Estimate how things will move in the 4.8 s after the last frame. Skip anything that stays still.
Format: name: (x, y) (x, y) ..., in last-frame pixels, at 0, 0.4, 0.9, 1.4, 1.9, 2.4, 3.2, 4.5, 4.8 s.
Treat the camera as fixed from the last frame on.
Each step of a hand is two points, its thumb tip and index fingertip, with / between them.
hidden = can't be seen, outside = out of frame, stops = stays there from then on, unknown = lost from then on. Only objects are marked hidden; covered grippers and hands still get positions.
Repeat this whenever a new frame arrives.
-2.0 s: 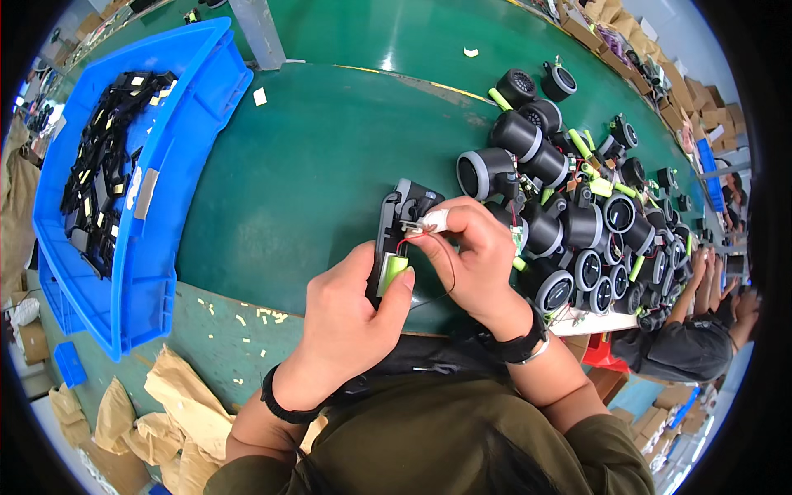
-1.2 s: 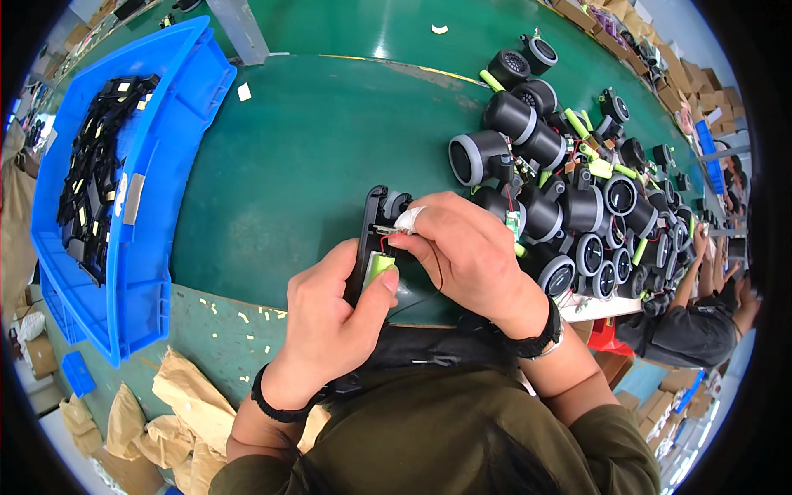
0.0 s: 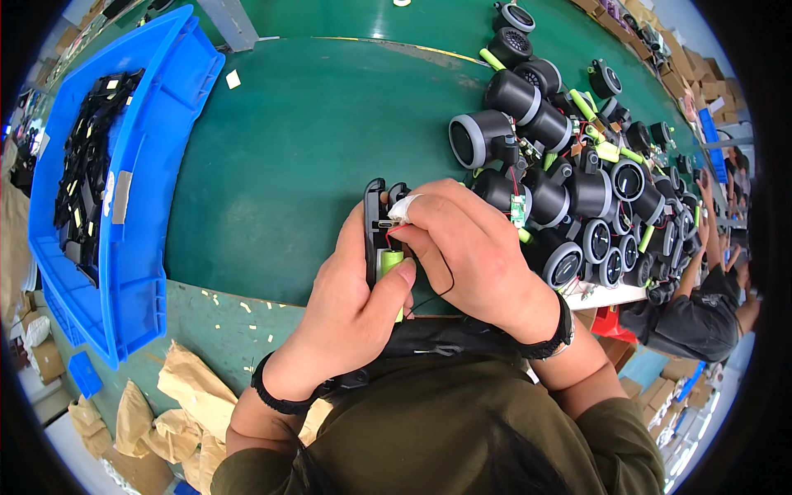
black plastic handle shell: (375, 235) (369, 236) (369, 240) (379, 241) (389, 237) (323, 22) outside stops
black fan head with wired green battery: (398, 198) (396, 199) (396, 201) (406, 205) (414, 196) (376, 41) outside stops
black fan head with wired green battery: hidden hidden hidden (465, 6) (465, 6) (465, 6) (378, 124) (387, 106) (387, 106)
black plastic handle shell: hidden hidden hidden hidden hidden hidden hidden (325, 177) (385, 152)
left hand: (404, 266)/(387, 202) (400, 274)/(384, 202) (397, 278)/(377, 203) (401, 283)/(384, 202) (410, 291)/(386, 209) outside/(342, 4) (199, 207)/(205, 149) (259, 115)/(353, 133) (349, 142)/(408, 146)
right hand: (401, 232)/(408, 216) (405, 242)/(406, 218) (403, 241)/(404, 225) (412, 247)/(411, 231) (424, 262)/(424, 238) (518, 71)/(508, 45) (421, 135)/(364, 128) (377, 235)/(367, 219) (410, 246)/(426, 240)

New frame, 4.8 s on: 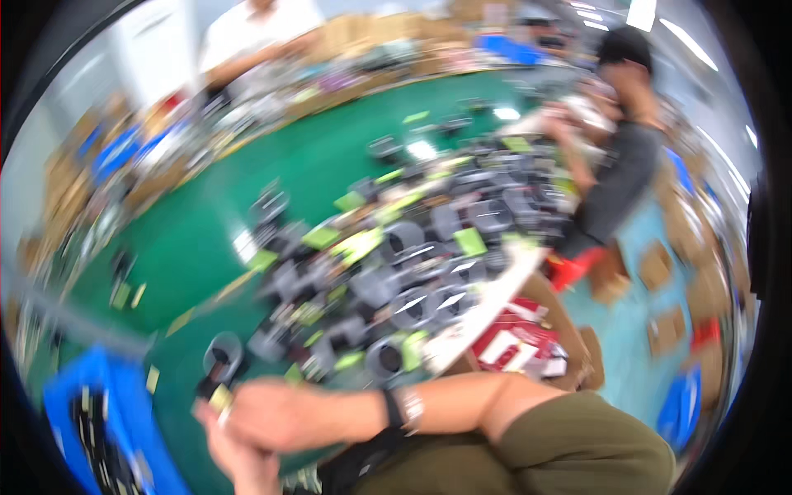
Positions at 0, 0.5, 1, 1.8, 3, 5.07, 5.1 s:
black fan head with wired green battery: (224, 356) (224, 356) (224, 356) (224, 356) (224, 356) (261, 395) (261, 395)
black plastic handle shell: (217, 398) hidden hidden (222, 474) (257, 450) (274, 420) (274, 420)
left hand: (199, 406)/(224, 387) (175, 392)/(210, 381) (167, 415)/(217, 400) (182, 481)/(200, 452) (220, 449)/(228, 436) (248, 441)/(245, 428) (249, 441)/(245, 428)
right hand: (246, 434)/(250, 428) (194, 404)/(194, 386) (213, 416)/(216, 408) (257, 422)/(254, 415) (239, 411)/(230, 409) (245, 428)/(235, 426) (245, 428)/(235, 426)

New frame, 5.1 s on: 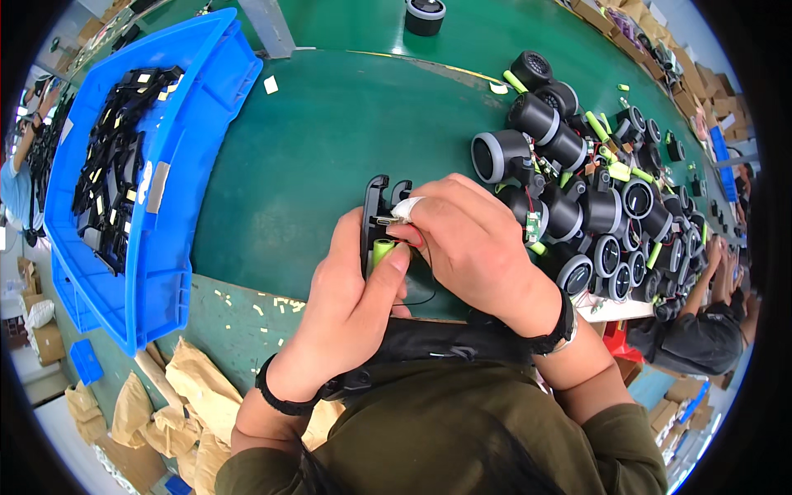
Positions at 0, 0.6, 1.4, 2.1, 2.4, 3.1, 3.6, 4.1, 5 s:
black fan head with wired green battery: (403, 196) (408, 218) (457, 44) outside stops
black plastic handle shell: (374, 229) (384, 243) (430, 23) outside stops
black fan head with wired green battery: hidden hidden outside (411, 84) (474, 184) stops
black plastic handle shell: hidden hidden hidden hidden hidden hidden hidden (132, 124) (414, 189)
left hand: (401, 251)/(394, 227) (407, 286)/(383, 225) outside (426, 111)/(403, 61) (459, 201)/(414, 136) (144, 168)/(132, 160) (140, 127)/(132, 129) (139, 142)/(126, 138) (379, 182)/(433, 165)
right hand: (405, 229)/(411, 219) (418, 249)/(425, 234) (488, 250)/(501, 207) (458, 276)/(463, 252) (441, 305)/(443, 290) (445, 304)/(452, 291) (434, 320)/(441, 308) (443, 329)/(448, 317) (434, 245)/(434, 217)

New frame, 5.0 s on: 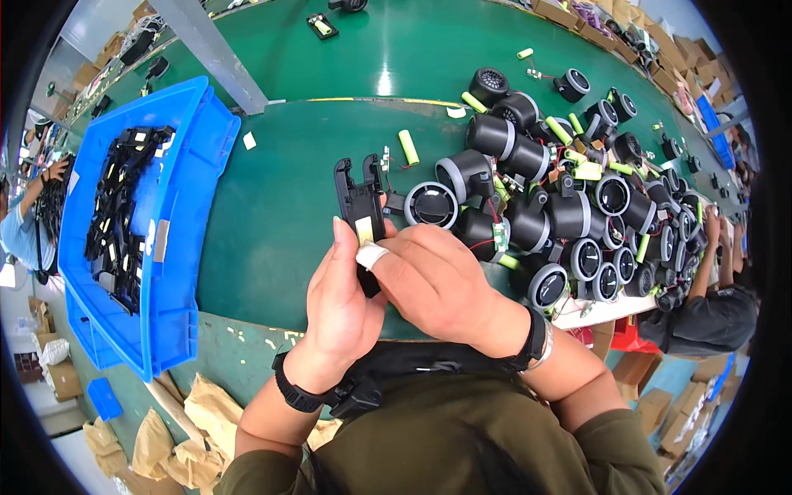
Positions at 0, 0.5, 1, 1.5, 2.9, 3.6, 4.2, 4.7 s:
black fan head with wired green battery: (429, 207) (429, 207) (429, 207) (400, 196) (349, 163) (375, 249) (367, 231) (374, 240)
black plastic handle shell: (363, 225) (351, 236) (322, 240) (319, 260) (312, 260) (338, 265) (344, 261) (349, 269)
yellow adhesive backing strip: (365, 231) (521, 119) hidden hidden hidden hidden hidden hidden
left hand: (328, 224)/(381, 201) (314, 223)/(371, 206) (290, 231)/(341, 220) (290, 257)/(333, 243) (314, 263)/(323, 241) (352, 269)/(357, 257) (365, 281)/(365, 263) (369, 294)/(365, 271)
right hand: (384, 272)/(374, 249) (529, 135)/(537, 116) (393, 133)/(399, 120) (418, 52)/(418, 50) (355, 228)/(347, 209) (371, 229)/(366, 218) (378, 252)/(374, 238) (380, 263)/(377, 251)

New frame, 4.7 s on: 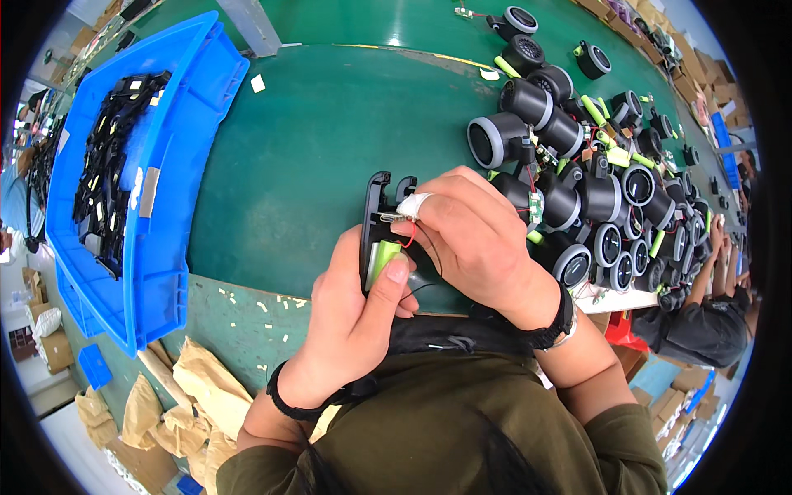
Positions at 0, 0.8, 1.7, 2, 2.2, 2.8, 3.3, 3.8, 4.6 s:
black fan head with wired green battery: (408, 198) (425, 189) (429, 194) (430, 196) (427, 198) (418, 203) (414, 206) (411, 208) (430, 213)
black plastic handle shell: (375, 230) (398, 226) (402, 233) (397, 234) (397, 234) (388, 236) (394, 240) (409, 248) (407, 249)
left hand: (400, 261)/(392, 233) (420, 262)/(405, 200) (416, 282)/(391, 205) (416, 275)/(393, 205) (411, 277)/(393, 205) (414, 286)/(398, 197) (408, 285)/(390, 198) (418, 296)/(407, 211) (423, 290)/(414, 206)
right hand: (412, 226)/(415, 211) (431, 226)/(434, 205) (446, 231)/(437, 216) (447, 230)/(441, 216) (444, 231)/(437, 218) (432, 233)/(429, 222) (438, 236)/(429, 227) (452, 240)/(446, 232) (446, 254)/(440, 238)

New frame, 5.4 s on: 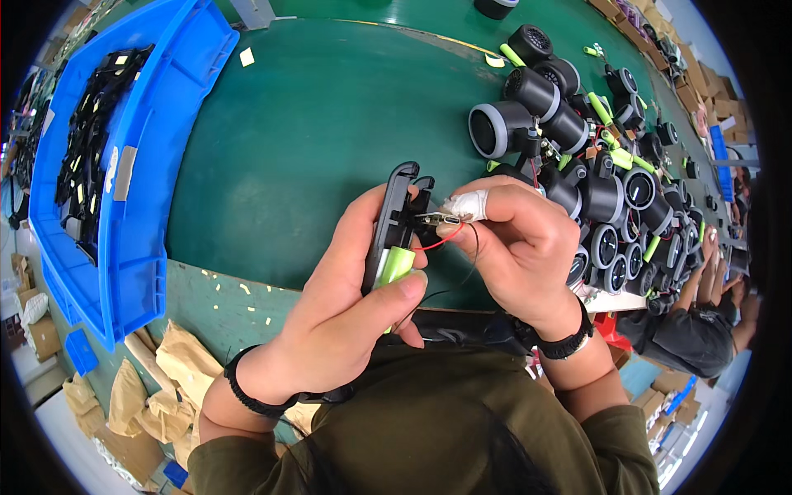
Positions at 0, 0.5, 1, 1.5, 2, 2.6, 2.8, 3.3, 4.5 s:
black fan head with wired green battery: (423, 210) (424, 215) hidden hidden hidden (523, 1) outside outside outside
black plastic handle shell: (391, 229) (395, 228) (396, 232) (401, 237) (413, 221) outside outside outside outside
black fan head with wired green battery: hidden hidden hidden hidden hidden outside outside (359, 19) (469, 200)
black fan head with wired green battery: (495, 5) (495, 5) (495, 5) (495, 5) (495, 5) (495, 5) (495, 5) outside hidden
black fan head with wired green battery: hidden (597, 52) (597, 52) (597, 52) (597, 52) (597, 52) (597, 52) (597, 52) (617, 43)
left hand: (422, 284)/(405, 187) (422, 287)/(407, 188) (423, 287)/(406, 191) (419, 286)/(407, 192) (419, 284)/(416, 186) outside outside (385, 46)/(363, 10) (405, 111)/(411, 61)
right hand: (442, 228)/(456, 215) (439, 232)/(456, 217) (445, 235)/(450, 224) (435, 232)/(444, 223) (455, 241)/(454, 214) outside outside (448, 27)/outside (609, 49)/(611, 42)

